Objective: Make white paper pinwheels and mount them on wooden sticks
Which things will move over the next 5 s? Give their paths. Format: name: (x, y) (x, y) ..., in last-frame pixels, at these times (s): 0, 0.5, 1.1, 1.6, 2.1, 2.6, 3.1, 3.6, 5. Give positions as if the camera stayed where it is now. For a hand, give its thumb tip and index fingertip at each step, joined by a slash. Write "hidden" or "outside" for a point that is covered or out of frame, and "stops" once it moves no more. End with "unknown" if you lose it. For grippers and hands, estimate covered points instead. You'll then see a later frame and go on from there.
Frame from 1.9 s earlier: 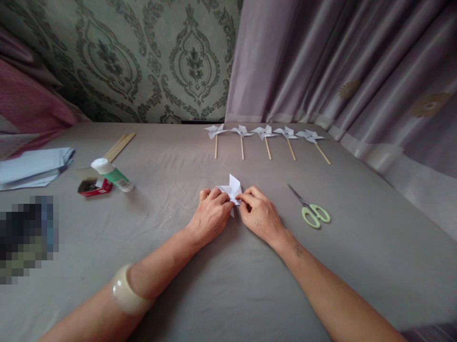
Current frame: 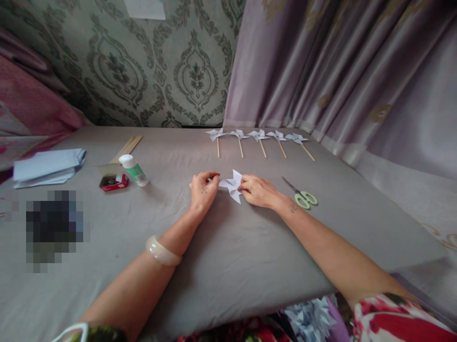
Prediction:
left hand: (216, 178)/(221, 176) (216, 178)/(220, 176) (216, 178)/(220, 176) (217, 178)/(221, 177) (216, 178)/(220, 177) (217, 179)/(220, 177) (216, 179)/(220, 178) (217, 179)/(220, 178) (230, 203)/(228, 191)
right hand: (244, 190)/(237, 193) (244, 190)/(236, 192) (247, 190)/(239, 189) (245, 192)/(239, 193) (244, 190)/(239, 192) (244, 191)/(237, 191) (243, 190)/(237, 192) (248, 184)/(238, 184) (257, 184)/(250, 179)

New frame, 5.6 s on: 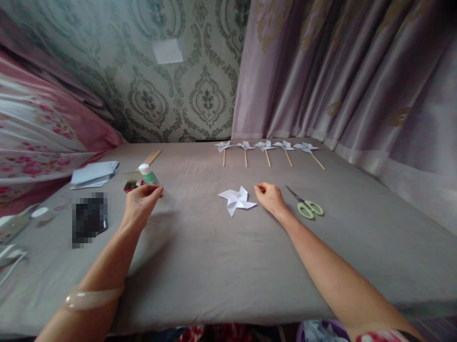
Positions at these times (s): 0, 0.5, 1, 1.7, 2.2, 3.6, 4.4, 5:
left hand: (164, 188)/(162, 190) (118, 180)/(124, 191) (136, 181)/(136, 193) (116, 177)/(119, 184) unknown
right hand: (256, 188)/(255, 189) (257, 187)/(261, 200) (256, 188)/(260, 199) stops

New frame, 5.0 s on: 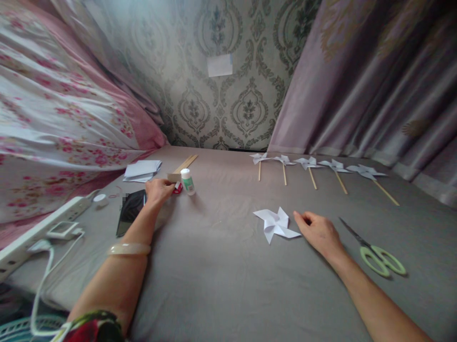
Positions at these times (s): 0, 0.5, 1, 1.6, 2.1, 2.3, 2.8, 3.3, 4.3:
left hand: (174, 184)/(173, 186) (170, 186)/(170, 185) (166, 191)/(173, 189) (172, 189)/(172, 190) (172, 186)/(173, 192) (166, 181)/(167, 184) (210, 170)/(211, 175) (278, 203)/(274, 209) (278, 202)/(275, 207)
right hand: (295, 214)/(300, 228) (294, 216)/(299, 227) (293, 216)/(300, 229) (293, 216)/(299, 228) (293, 216)/(300, 228) (293, 216)/(298, 228) (300, 208)/(300, 215) (289, 211)/(281, 207) (290, 210)/(291, 211)

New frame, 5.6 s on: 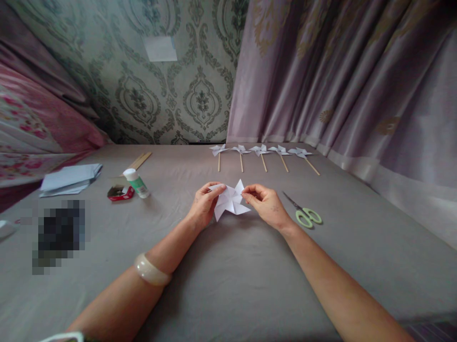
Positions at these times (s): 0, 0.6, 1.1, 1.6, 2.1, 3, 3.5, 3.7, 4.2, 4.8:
white paper pinwheel: (231, 199) (228, 196) (232, 196) (233, 194) (236, 193) stops
left hand: (228, 187)/(222, 186) (223, 182)/(224, 182) (231, 196)/(229, 193) (235, 197)/(235, 196) (235, 197)/(238, 197) (236, 197)/(238, 195) (236, 197)/(238, 196) (235, 197)/(237, 196) (238, 198)/(237, 197) (239, 200)/(237, 198)
right hand: (242, 195)/(242, 195) (236, 202)/(233, 206) (238, 201)/(234, 203) (240, 199)/(237, 201) stops

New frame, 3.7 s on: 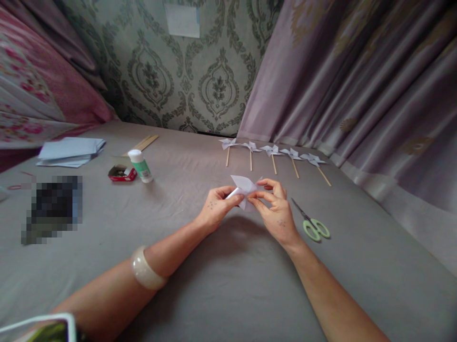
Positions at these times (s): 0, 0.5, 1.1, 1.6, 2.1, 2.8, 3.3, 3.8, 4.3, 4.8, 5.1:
right hand: (250, 197)/(248, 198) (249, 197)/(248, 199) (248, 197)/(247, 198) (247, 196)/(249, 195) (248, 195)/(259, 180) (249, 197)/(249, 193) stops

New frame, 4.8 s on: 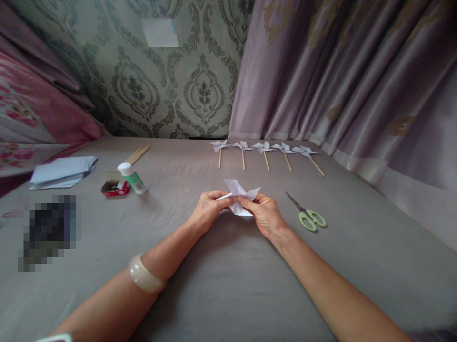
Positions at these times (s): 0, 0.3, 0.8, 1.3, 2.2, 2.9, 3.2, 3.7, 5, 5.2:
right hand: (238, 198)/(239, 195) (237, 198)/(239, 195) (238, 198)/(240, 195) (238, 198)/(240, 196) (236, 199)/(239, 197) (236, 198)/(239, 197) (236, 196)/(239, 194) (241, 196)/(243, 191) (254, 197)/(248, 187) (244, 198)/(240, 191)

